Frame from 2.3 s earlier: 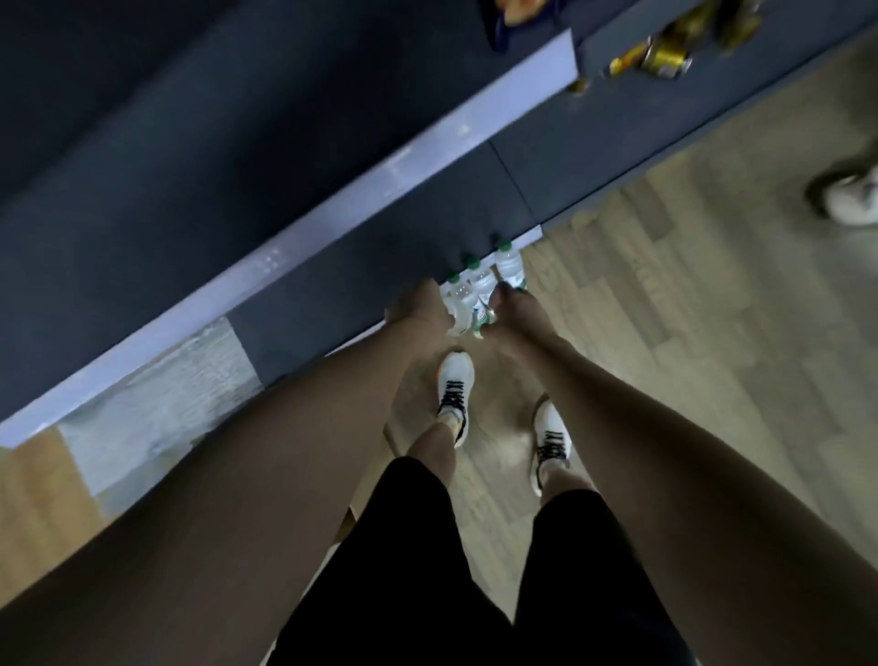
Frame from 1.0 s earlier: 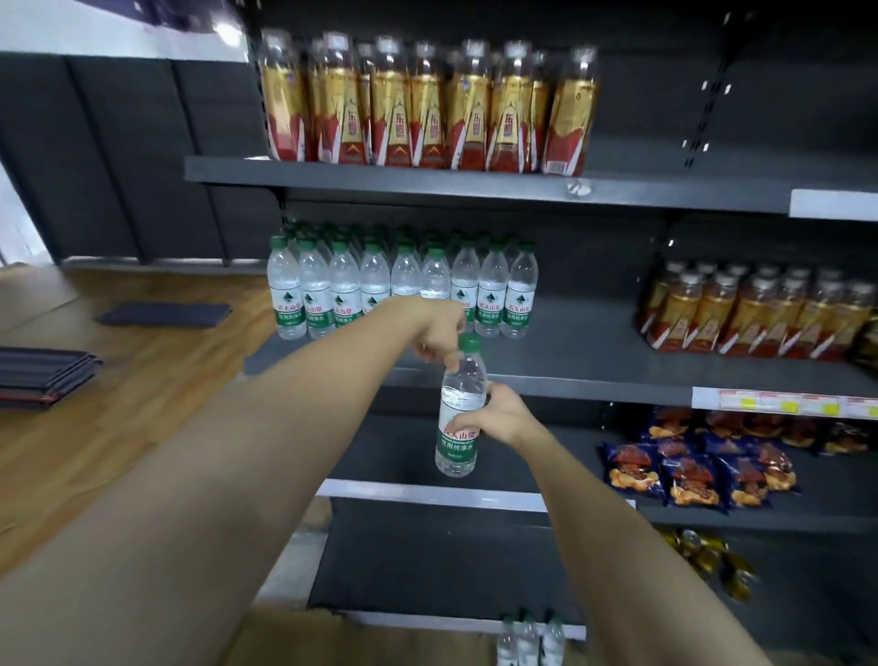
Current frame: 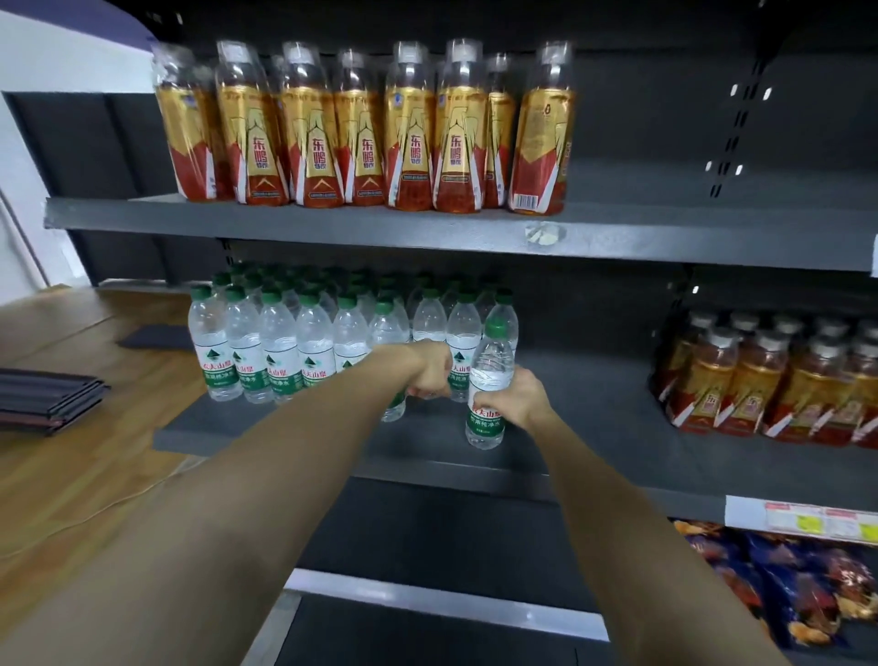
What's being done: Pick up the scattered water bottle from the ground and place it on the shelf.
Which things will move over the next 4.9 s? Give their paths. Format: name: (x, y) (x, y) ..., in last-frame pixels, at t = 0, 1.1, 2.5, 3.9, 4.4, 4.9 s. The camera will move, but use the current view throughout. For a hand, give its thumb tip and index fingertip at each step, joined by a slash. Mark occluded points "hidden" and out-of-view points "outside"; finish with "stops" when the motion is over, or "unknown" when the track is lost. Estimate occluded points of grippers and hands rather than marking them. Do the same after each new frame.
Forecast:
green-capped water bottle: (490, 384) (495, 365) stops
left hand: (446, 392)/(436, 391) (459, 377)/(449, 378) outside outside outside outside
right hand: (473, 403)/(483, 384) (478, 387)/(502, 358) outside outside outside outside

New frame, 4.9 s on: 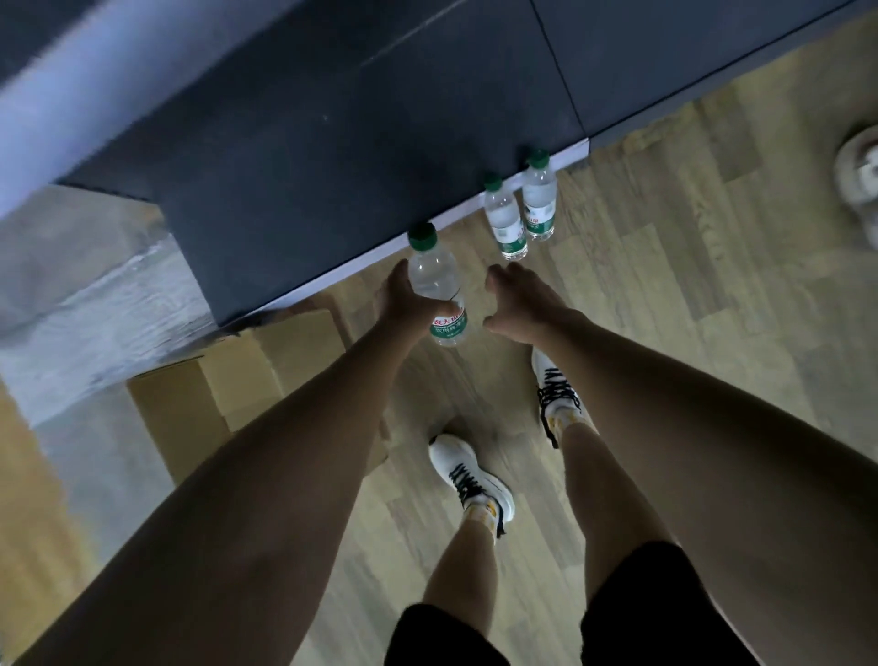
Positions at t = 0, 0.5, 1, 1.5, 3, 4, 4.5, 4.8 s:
green-capped water bottle: (438, 286) outside hidden hidden hidden hidden hidden hidden
left hand: (463, 305)/(421, 270) (20, 588)/outside unknown
right hand: (489, 321)/(494, 285) (190, 552)/(191, 419) unknown

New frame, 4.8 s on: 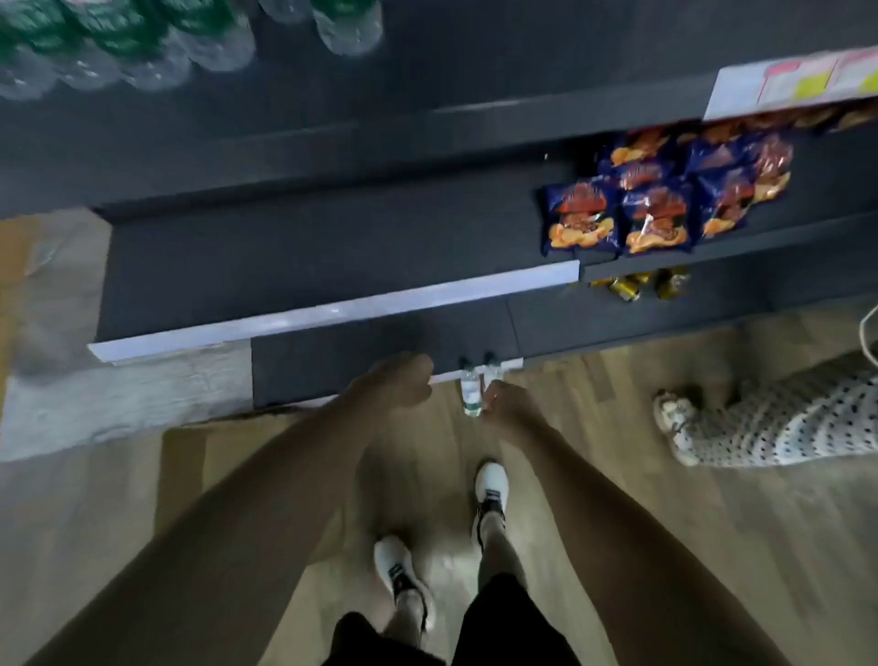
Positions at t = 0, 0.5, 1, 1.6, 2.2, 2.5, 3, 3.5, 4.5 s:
green-capped water bottle: (471, 389) (471, 389) (471, 389) (469, 389) (495, 364) (485, 344) (271, 216) outside outside

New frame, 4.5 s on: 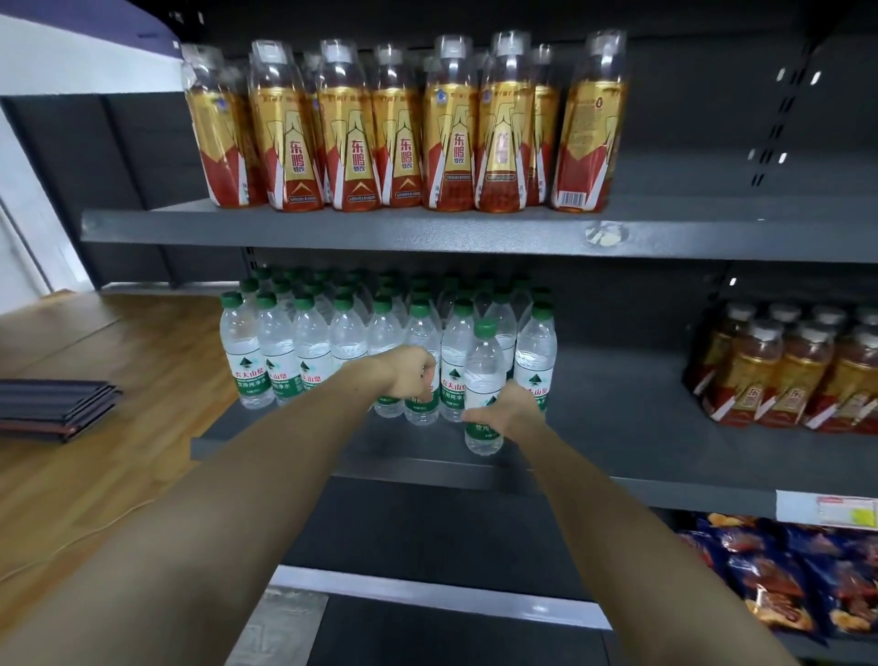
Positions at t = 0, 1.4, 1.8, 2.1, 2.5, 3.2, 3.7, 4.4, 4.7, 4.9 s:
green-capped water bottle: (484, 387) (492, 371) (493, 370) (493, 372) (493, 373) (498, 351) stops
left hand: (426, 394)/(421, 388) (442, 373)/(436, 366) (441, 379)/(436, 370) (435, 381)/(428, 376) (431, 382)/(423, 376) (372, 385)/(367, 376) (368, 389)/(361, 381) (465, 555)/(452, 548) (527, 658)/(514, 650) unknown
right hand: (455, 417)/(489, 397) (495, 341)/(494, 327) (490, 361)/(491, 320) (503, 348)/(489, 307) (494, 351)/(484, 302) (424, 373)/(412, 301) (437, 361)/(414, 300) (523, 598)/(519, 596) outside outside

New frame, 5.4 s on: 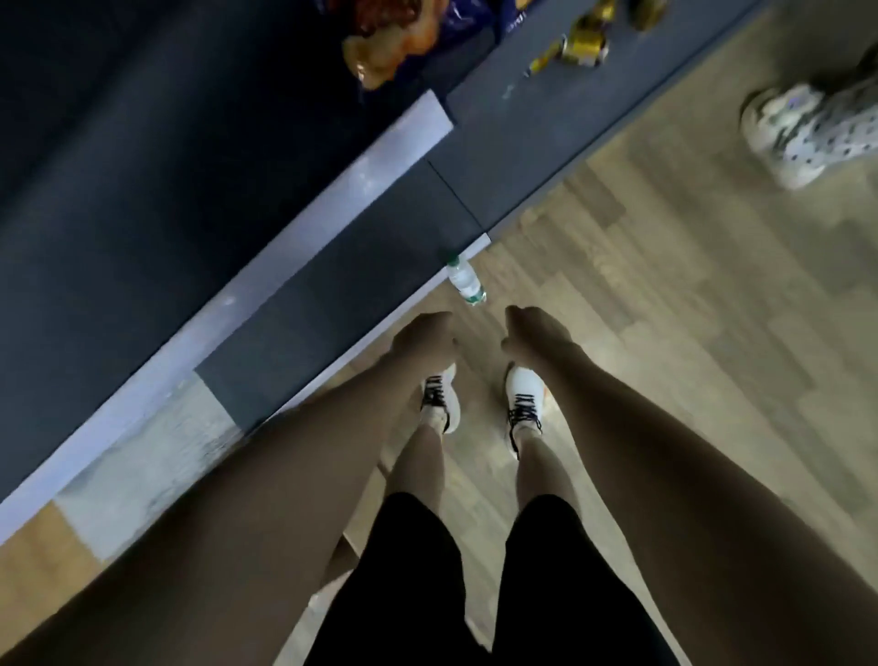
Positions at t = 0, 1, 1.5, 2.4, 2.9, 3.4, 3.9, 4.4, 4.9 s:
green-capped water bottle: (465, 280) (462, 303) (371, 359) hidden hidden hidden hidden hidden hidden
left hand: (453, 341)/(445, 339) (456, 295)/(458, 295) unknown
right hand: (513, 338)/(516, 324) (495, 336)/(498, 328) (488, 317)/(494, 276) unknown

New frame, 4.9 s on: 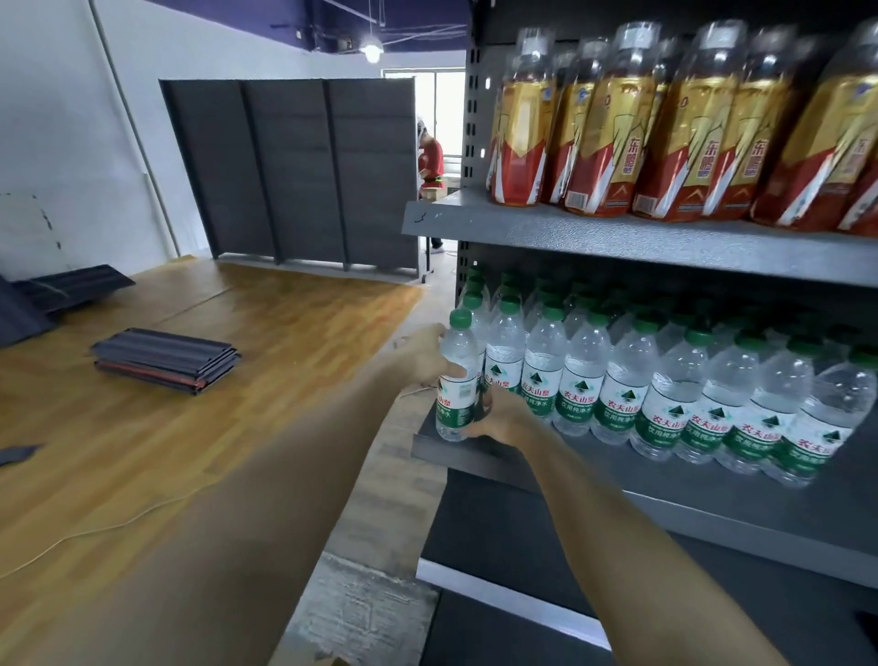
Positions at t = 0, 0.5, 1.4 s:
left hand: (466, 378)/(447, 343) (491, 365)/(456, 339) (486, 364)/(455, 338)
right hand: (469, 440)/(482, 412) (485, 429)/(497, 407) (486, 416)/(494, 402)

